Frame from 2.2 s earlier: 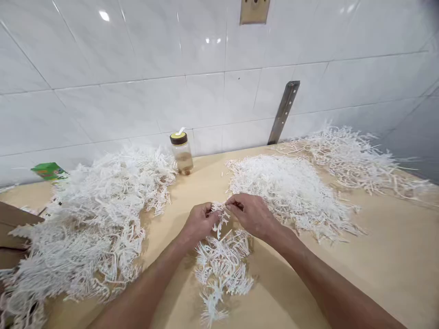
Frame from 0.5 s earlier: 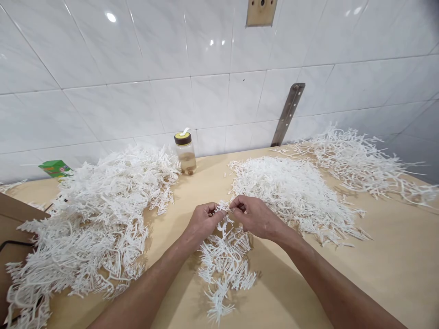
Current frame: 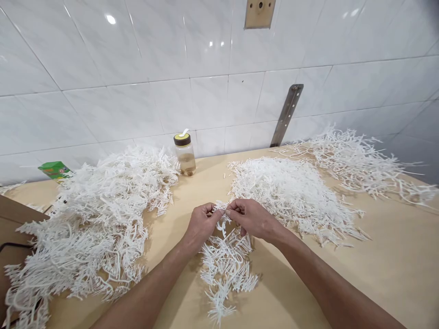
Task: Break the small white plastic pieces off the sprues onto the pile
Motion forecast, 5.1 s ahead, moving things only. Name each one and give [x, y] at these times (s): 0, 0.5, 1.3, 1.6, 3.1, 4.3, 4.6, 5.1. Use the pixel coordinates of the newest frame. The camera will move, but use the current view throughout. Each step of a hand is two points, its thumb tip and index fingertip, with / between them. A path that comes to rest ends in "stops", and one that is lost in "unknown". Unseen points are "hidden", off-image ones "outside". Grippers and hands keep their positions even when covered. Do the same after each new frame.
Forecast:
white branched plastic sprue bunch: [227, 260] [226, 259] [228, 262] [229, 262] [225, 261] [227, 249] [226, 252] [228, 256]
left hand: [227, 209]/[222, 218] [224, 208]/[220, 216] [231, 208]/[223, 218] [228, 207]/[220, 212] [226, 213]/[223, 218] [220, 206]/[217, 214] [223, 204]/[219, 210] [225, 206]/[223, 213]
right hand: [227, 212]/[230, 219] [226, 216]/[226, 216] [248, 193]/[244, 191] [226, 210]/[227, 213] [232, 211]/[231, 219] [242, 199]/[241, 202] [235, 198]/[234, 201] [230, 209]/[226, 214]

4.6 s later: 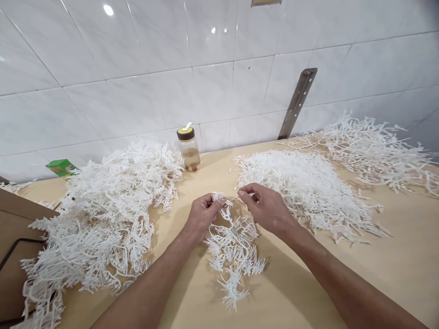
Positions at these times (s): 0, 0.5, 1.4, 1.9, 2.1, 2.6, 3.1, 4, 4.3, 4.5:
white branched plastic sprue bunch: [233, 248] [235, 252] [236, 256] [236, 252] [234, 252] [236, 255] [238, 256] [237, 260] stops
left hand: [229, 199]/[225, 205] [232, 201]/[229, 209] [224, 208]/[221, 217] [226, 203]/[224, 211] [225, 200]/[224, 208] [228, 203]/[227, 210] [233, 203]/[230, 214] [226, 197]/[223, 206] [223, 194]/[221, 204] [222, 194]/[218, 207]
right hand: [242, 193]/[241, 196] [237, 204]/[232, 209] [238, 211]/[235, 216] [242, 199]/[242, 201] [247, 191]/[248, 194] [236, 208]/[233, 213] [250, 193]/[248, 196] [233, 207]/[234, 212] [232, 208]/[233, 214] [231, 210]/[231, 213]

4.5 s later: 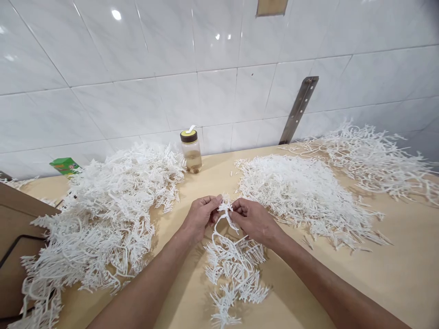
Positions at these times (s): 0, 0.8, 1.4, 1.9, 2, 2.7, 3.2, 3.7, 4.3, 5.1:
white branched plastic sprue bunch: [235, 262] [237, 270] [227, 258] [222, 247] [223, 250] [223, 249] [225, 248] [224, 252] [223, 249] [228, 245]
left hand: [224, 196]/[219, 210] [226, 195]/[227, 206] [233, 210]/[233, 203] [229, 201]/[226, 208] [227, 199]/[222, 211] [228, 207]/[230, 207] [233, 208]/[229, 213] [233, 212]/[230, 216] [234, 208]/[227, 216] [229, 205]/[228, 213]
right hand: [232, 213]/[232, 216] [233, 204]/[236, 209] [239, 199]/[241, 201] [232, 203]/[236, 206] [231, 204]/[234, 207] [238, 200]/[236, 204] [242, 199]/[241, 205] [241, 199]/[241, 205] [242, 200]/[240, 206] [245, 194]/[242, 198]

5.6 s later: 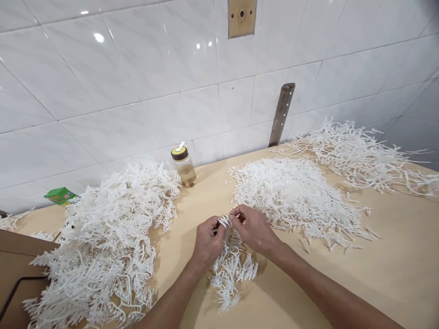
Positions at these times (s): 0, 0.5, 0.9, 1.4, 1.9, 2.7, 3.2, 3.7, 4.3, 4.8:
left hand: [225, 225]/[226, 233] [225, 225]/[230, 227] [225, 226]/[228, 232] [227, 228]/[228, 235] [224, 224]/[224, 232] [226, 227]/[228, 235] [227, 234]/[229, 240] [224, 231]/[224, 239] stops
right hand: [233, 216]/[231, 220] [232, 217]/[229, 220] [234, 218]/[232, 222] [247, 203]/[244, 210] [234, 215]/[232, 221] [230, 217]/[226, 222] [244, 206]/[243, 211] [231, 220]/[225, 224] [231, 218]/[228, 223] [230, 219]/[230, 228]

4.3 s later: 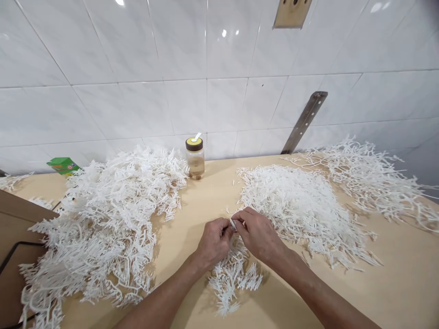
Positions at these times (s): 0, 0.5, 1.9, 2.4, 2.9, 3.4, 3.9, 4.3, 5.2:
white branched plastic sprue bunch: [233, 269] [233, 269] [228, 267] [227, 261] [226, 257] [228, 261] [228, 263] [228, 265] [231, 259]
left hand: [230, 229]/[229, 239] [232, 229]/[230, 239] [224, 228]/[223, 237] [224, 223]/[225, 221] [225, 222]/[230, 224] [225, 224]/[230, 229] [225, 228]/[225, 235] [226, 231]/[226, 238] [229, 223]/[230, 230]
right hand: [237, 219]/[233, 223] [236, 220]/[234, 229] [229, 224]/[230, 226] [237, 220]/[237, 229] [232, 219]/[233, 225] [236, 220]/[235, 227] [239, 222]/[237, 226] [251, 213]/[247, 217] [235, 219]/[233, 224]

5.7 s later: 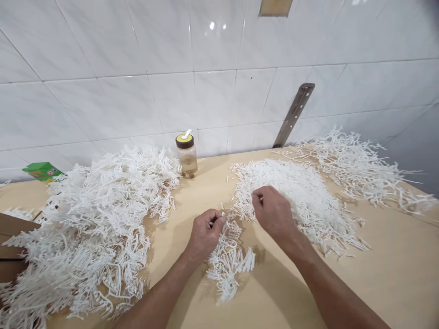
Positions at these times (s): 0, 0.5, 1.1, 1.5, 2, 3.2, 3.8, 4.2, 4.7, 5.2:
white branched plastic sprue bunch: [228, 255] [227, 253] [226, 253] [220, 257] [215, 256] [211, 241] [214, 224] [212, 220] [216, 223] [216, 229]
left hand: [226, 217]/[222, 228] [223, 211]/[222, 225] [229, 215]/[226, 216] [223, 210]/[215, 219] [213, 202]/[209, 210] [211, 200]/[210, 209] [200, 195]/[196, 201] [190, 189]/[186, 197] [205, 195]/[200, 201] [192, 199]/[187, 210]
right hand: [256, 196]/[254, 203] [318, 180]/[310, 178] [231, 210]/[228, 214] [227, 215]/[225, 216] [227, 216]/[225, 221] [225, 226]/[228, 234] [232, 219]/[236, 223] [242, 208]/[246, 214] [237, 207]/[241, 212] [229, 216]/[233, 220]

